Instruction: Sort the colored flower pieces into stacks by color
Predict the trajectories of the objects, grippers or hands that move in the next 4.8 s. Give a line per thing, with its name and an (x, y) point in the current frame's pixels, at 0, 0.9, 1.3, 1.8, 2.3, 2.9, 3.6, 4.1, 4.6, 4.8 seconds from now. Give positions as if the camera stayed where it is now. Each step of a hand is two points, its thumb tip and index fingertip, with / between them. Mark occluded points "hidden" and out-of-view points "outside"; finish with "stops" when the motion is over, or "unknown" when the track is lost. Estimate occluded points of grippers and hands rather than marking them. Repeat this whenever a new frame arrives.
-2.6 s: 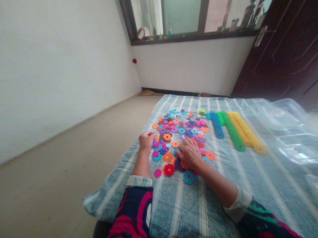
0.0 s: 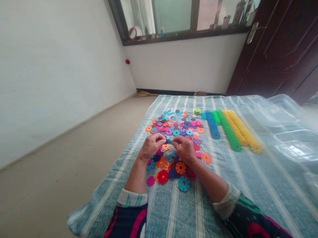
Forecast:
small blue flower piece: (169, 141) (183, 130) (202, 115) (202, 116) (203, 117) stops
left hand: (166, 141)/(166, 141) (166, 138)/(165, 139) (161, 137)/(160, 140) (159, 137)/(158, 140) (158, 138)/(158, 140) (160, 138)/(159, 140) (157, 138)/(157, 141) (157, 138)/(158, 140) (164, 140)/(165, 140) (166, 142)/(167, 140)
right hand: (173, 142)/(172, 144) (185, 130)/(182, 128) (206, 114)/(201, 113) (206, 117)/(201, 116) (206, 117)/(204, 118) (201, 122)/(198, 124) (198, 152)/(196, 151) (199, 151)/(197, 153) stops

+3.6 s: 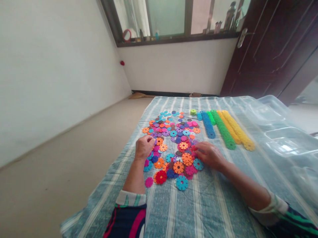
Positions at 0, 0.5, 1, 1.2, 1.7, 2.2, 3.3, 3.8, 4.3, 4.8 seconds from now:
left hand: (154, 139)/(154, 142) (155, 140)/(155, 141) (161, 141)/(162, 141) (163, 143)/(165, 141) (161, 143)/(163, 141) (163, 146)/(164, 141) (160, 144)/(162, 142) (159, 143)/(161, 141) (159, 140)/(160, 141) (170, 153)/(169, 154)

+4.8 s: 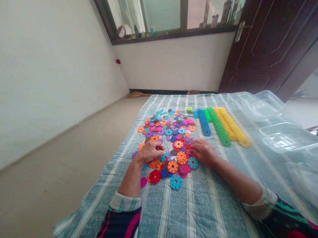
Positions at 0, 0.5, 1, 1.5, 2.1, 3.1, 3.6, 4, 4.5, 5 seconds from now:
blue flower piece: (165, 157) (165, 156) (164, 152) (163, 150) (166, 148) (182, 151) (208, 131) (207, 132) hidden hidden
blue flower piece: (193, 163) (193, 163) (193, 163) (192, 162) (194, 160) (183, 151) (209, 130) stops
left hand: (164, 153)/(163, 154) (164, 158)/(164, 156) (163, 152)/(159, 152) (163, 149)/(159, 150) (165, 147)/(161, 148) (181, 153)/(181, 152) (174, 145)/(173, 146) stops
right hand: (191, 149)/(190, 152) (191, 149)/(190, 151) (191, 148)/(190, 150) (192, 165)/(191, 156) (192, 161)/(196, 158) (182, 150)/(184, 148) (208, 131)/(206, 129) (210, 133)/(205, 129) stops

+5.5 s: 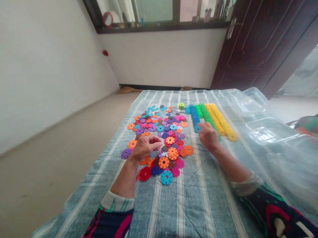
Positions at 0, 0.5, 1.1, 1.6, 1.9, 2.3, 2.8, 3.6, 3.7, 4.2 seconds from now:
blue flower piece: (166, 177) (166, 177) (167, 180) (167, 181) (167, 180) (167, 173) (150, 172) (131, 150) (131, 149) (133, 158)
left hand: (163, 144)/(161, 144) (164, 159)/(162, 158) (158, 154)/(157, 156) (137, 141)/(136, 143) (139, 144)/(137, 146) (140, 146)/(138, 149) (133, 146)/(132, 148) (130, 143)/(130, 144) stops
right hand: (199, 131)/(196, 126) (178, 146)/(177, 148) (166, 191)/(166, 176) (167, 186)/(165, 180) (167, 182)/(166, 181) (167, 171)/(168, 175) (153, 173)/(155, 176) (137, 148)/(135, 150) (136, 149)/(136, 150) (134, 157)/(136, 153)

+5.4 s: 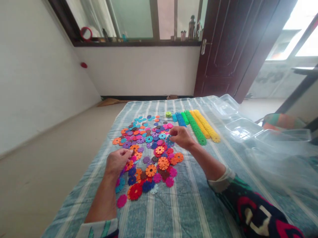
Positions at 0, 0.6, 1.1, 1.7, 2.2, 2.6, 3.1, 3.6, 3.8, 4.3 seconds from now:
blue flower piece: (170, 141) (187, 134) stops
blue flower piece: (170, 142) (186, 135) (186, 136) hidden hidden hidden hidden hidden hidden hidden
left hand: (133, 151)/(132, 154) (140, 150)/(138, 154) (140, 151)/(138, 155) (140, 151)/(138, 154) (140, 151)/(138, 154) (140, 150)/(138, 154) (139, 150)/(137, 152) (140, 150)/(138, 153) (141, 150)/(139, 153) (143, 151)/(142, 154)
right hand: (172, 139)/(171, 138) (187, 132)/(185, 132) (188, 134)/(185, 130) (187, 137)/(185, 133) (187, 136)/(185, 132) (187, 135)/(185, 133) (186, 135)/(185, 133) (185, 137)/(186, 135) (187, 140)/(187, 138) (188, 145)/(188, 144)

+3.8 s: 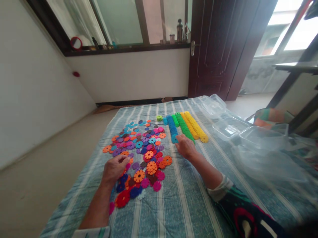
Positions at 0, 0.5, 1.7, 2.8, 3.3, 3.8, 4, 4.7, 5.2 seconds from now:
blue flower piece: hidden hidden (152, 148) (151, 149) (166, 156) (165, 156) (165, 156) (163, 157) (177, 142)
left hand: (130, 158)/(129, 161) (132, 158)/(132, 161) (146, 151)/(149, 150) (153, 150)/(152, 151) (165, 154)/(165, 158) (152, 150)/(155, 151) (150, 150)/(150, 149) (155, 144)/(151, 146) (146, 142)/(148, 145)
right hand: (176, 144)/(177, 141) (177, 149)/(177, 148) (178, 151)/(178, 151) (176, 147)/(175, 149) (170, 156)/(167, 155) (171, 156)/(170, 159) (171, 156)/(169, 159) (168, 157)/(166, 158) (176, 144)/(175, 144)

